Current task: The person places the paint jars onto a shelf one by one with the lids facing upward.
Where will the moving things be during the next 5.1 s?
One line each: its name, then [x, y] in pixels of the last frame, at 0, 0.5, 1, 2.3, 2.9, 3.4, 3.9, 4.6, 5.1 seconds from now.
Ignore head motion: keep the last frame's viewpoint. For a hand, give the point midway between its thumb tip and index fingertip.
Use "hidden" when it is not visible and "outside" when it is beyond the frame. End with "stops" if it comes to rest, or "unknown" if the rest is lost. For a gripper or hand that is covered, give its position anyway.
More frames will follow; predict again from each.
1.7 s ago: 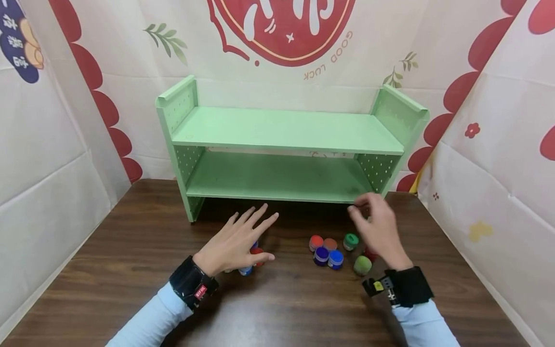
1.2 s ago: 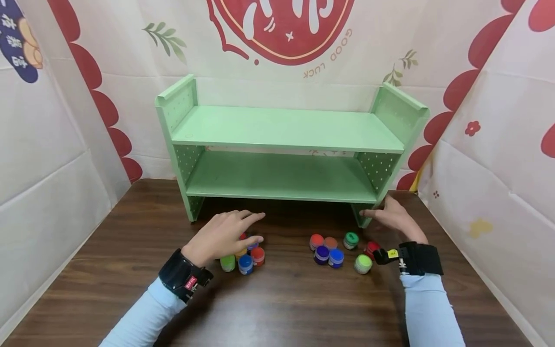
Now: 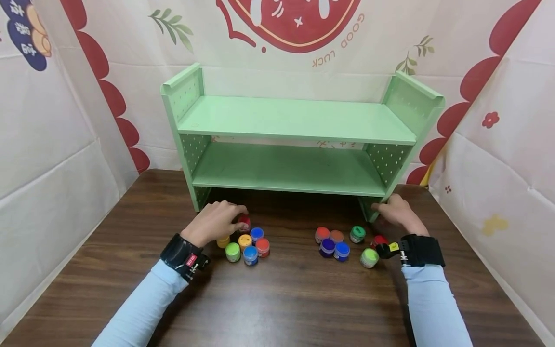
dark red-lidded paint jar: [245, 223] [244, 223] [245, 216] [196, 112] stops
blue-lidded paint jar: [257, 235] [257, 235] [257, 235] [257, 235] [257, 235] [257, 235] [257, 235] [253, 227] [249, 226]
left hand: [256, 223] [253, 220] [253, 214] [203, 106] [204, 117] [217, 138] [266, 219] [263, 224] [262, 224]

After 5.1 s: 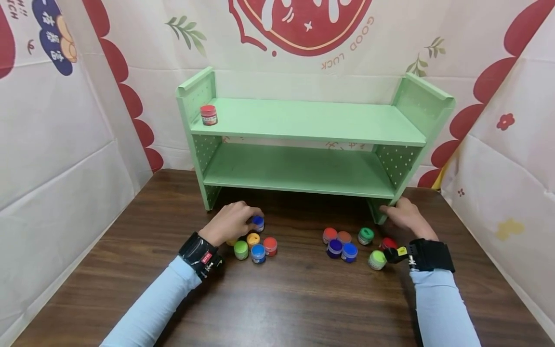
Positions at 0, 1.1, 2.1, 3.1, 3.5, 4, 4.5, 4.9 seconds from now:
blue-lidded paint jar: [258, 224] [255, 204] [226, 113] stops
left hand: [270, 223] [265, 201] [235, 108] [238, 110] [254, 166] [284, 236] [282, 241] [278, 233]

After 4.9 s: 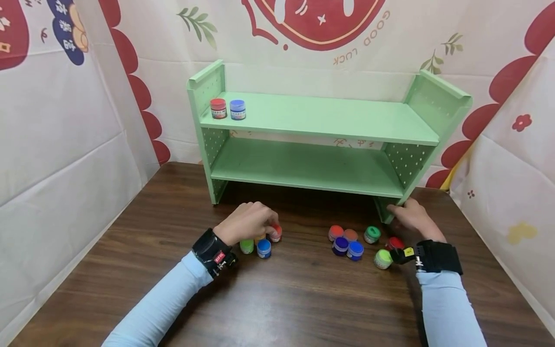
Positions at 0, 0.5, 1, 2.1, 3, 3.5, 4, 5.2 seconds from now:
coral red-lidded paint jar: [276, 233] [275, 232] [276, 230] [276, 206] [257, 116] [257, 112] stops
left hand: [285, 230] [286, 232] [286, 228] [284, 204] [264, 110] [266, 108] [268, 105] [281, 205]

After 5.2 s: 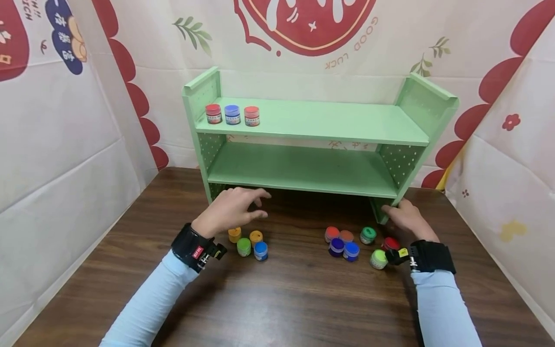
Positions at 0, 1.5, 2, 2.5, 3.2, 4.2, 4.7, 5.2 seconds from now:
orange-yellow-lidded paint jar: [256, 237] [257, 226] [258, 225] [257, 224] [256, 219] [263, 188] [271, 135] [276, 121]
left hand: [277, 207] [271, 224] [269, 222] [269, 223] [265, 217] [268, 183] [276, 131] [280, 118]

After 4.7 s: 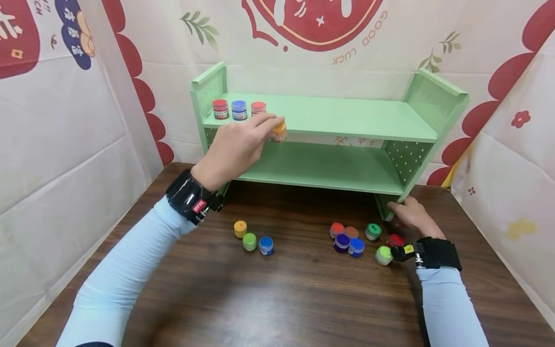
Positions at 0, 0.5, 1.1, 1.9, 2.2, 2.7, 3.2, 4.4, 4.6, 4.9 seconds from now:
orange-yellow-lidded paint jar: [278, 131] [283, 117] [280, 114] stops
yellow-lidded paint jar: [240, 228] [240, 228] [240, 228] [240, 228] [240, 228] [240, 228] [241, 229] [258, 219] stops
left hand: [284, 127] [287, 114] [284, 112] [273, 129] [270, 162] [262, 203] [253, 227] [267, 215] stops

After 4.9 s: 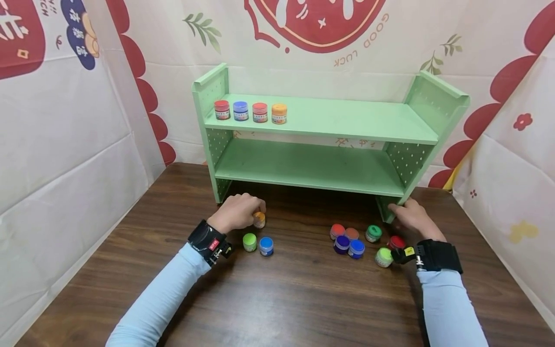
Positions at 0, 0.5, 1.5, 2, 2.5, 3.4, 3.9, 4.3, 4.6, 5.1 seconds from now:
yellow-lidded paint jar: [259, 219] [259, 216] [272, 192] [292, 146] [303, 120] stops
left hand: [270, 217] [266, 212] [280, 187] [299, 141] [308, 117] [317, 111] [309, 167] [295, 196] [290, 203] [261, 240]

